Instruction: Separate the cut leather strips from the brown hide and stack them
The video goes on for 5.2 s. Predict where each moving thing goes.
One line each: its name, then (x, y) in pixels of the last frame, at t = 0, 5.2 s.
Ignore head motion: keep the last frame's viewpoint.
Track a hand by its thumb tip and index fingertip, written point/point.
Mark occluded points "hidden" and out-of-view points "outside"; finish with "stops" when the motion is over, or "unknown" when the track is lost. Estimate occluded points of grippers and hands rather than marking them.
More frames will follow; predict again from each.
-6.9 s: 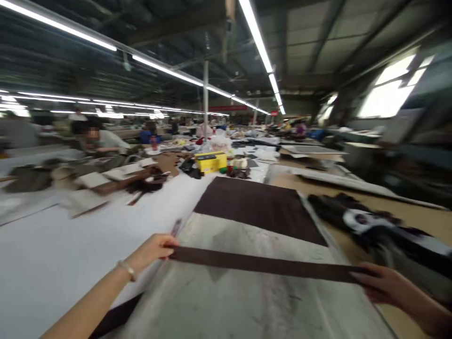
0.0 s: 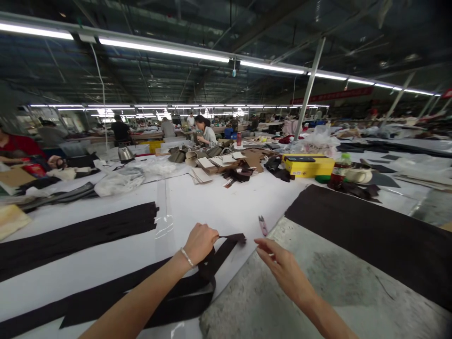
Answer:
dark brown leather strip: (148, 274) (435, 284)
left hand: (218, 235)/(216, 245) (293, 222)/(294, 223)
right hand: (260, 249)/(254, 244) outside

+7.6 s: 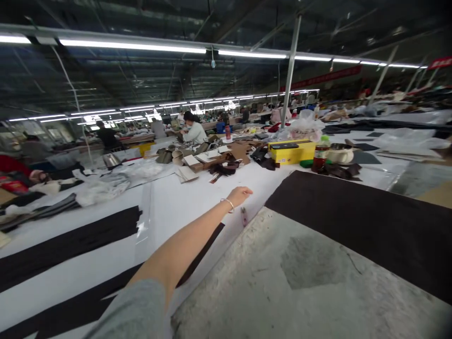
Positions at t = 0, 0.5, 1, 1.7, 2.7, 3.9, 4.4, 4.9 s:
dark brown leather strip: (121, 282) (127, 279) (137, 273) (144, 289) (174, 279) (354, 310) (352, 252) (373, 252)
left hand: (249, 196)/(252, 195) (208, 247)/(203, 240) (206, 241)/(207, 238) (200, 237)/(196, 244) (196, 264)/(205, 258) (251, 235)/(240, 236) unknown

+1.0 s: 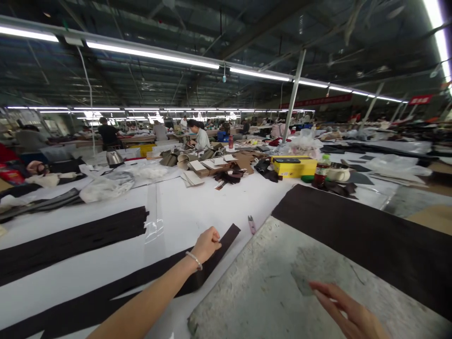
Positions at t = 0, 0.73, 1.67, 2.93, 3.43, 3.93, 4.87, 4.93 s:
dark brown leather strip: (154, 272) (172, 286) (207, 275) (362, 316) (357, 263) (375, 264) (380, 273) (382, 273)
left hand: (219, 245)/(220, 242) (221, 239)/(217, 245) (225, 263)/(231, 259) (265, 241)/(252, 242) unknown
right hand: (320, 297)/(310, 287) (234, 230)/(232, 228) (254, 224)/(254, 222) unknown

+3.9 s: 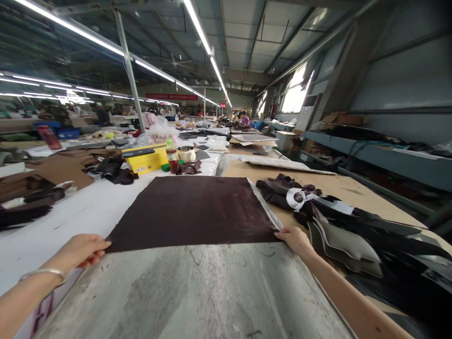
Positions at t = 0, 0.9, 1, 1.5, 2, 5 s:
dark brown leather strip: (198, 239) (205, 241) (206, 240) (200, 240) (201, 240) (207, 270)
left hand: (119, 241)/(101, 250) (110, 245)/(104, 249) (110, 245)/(103, 249) (110, 246)/(102, 250) (114, 246)/(121, 245) outside

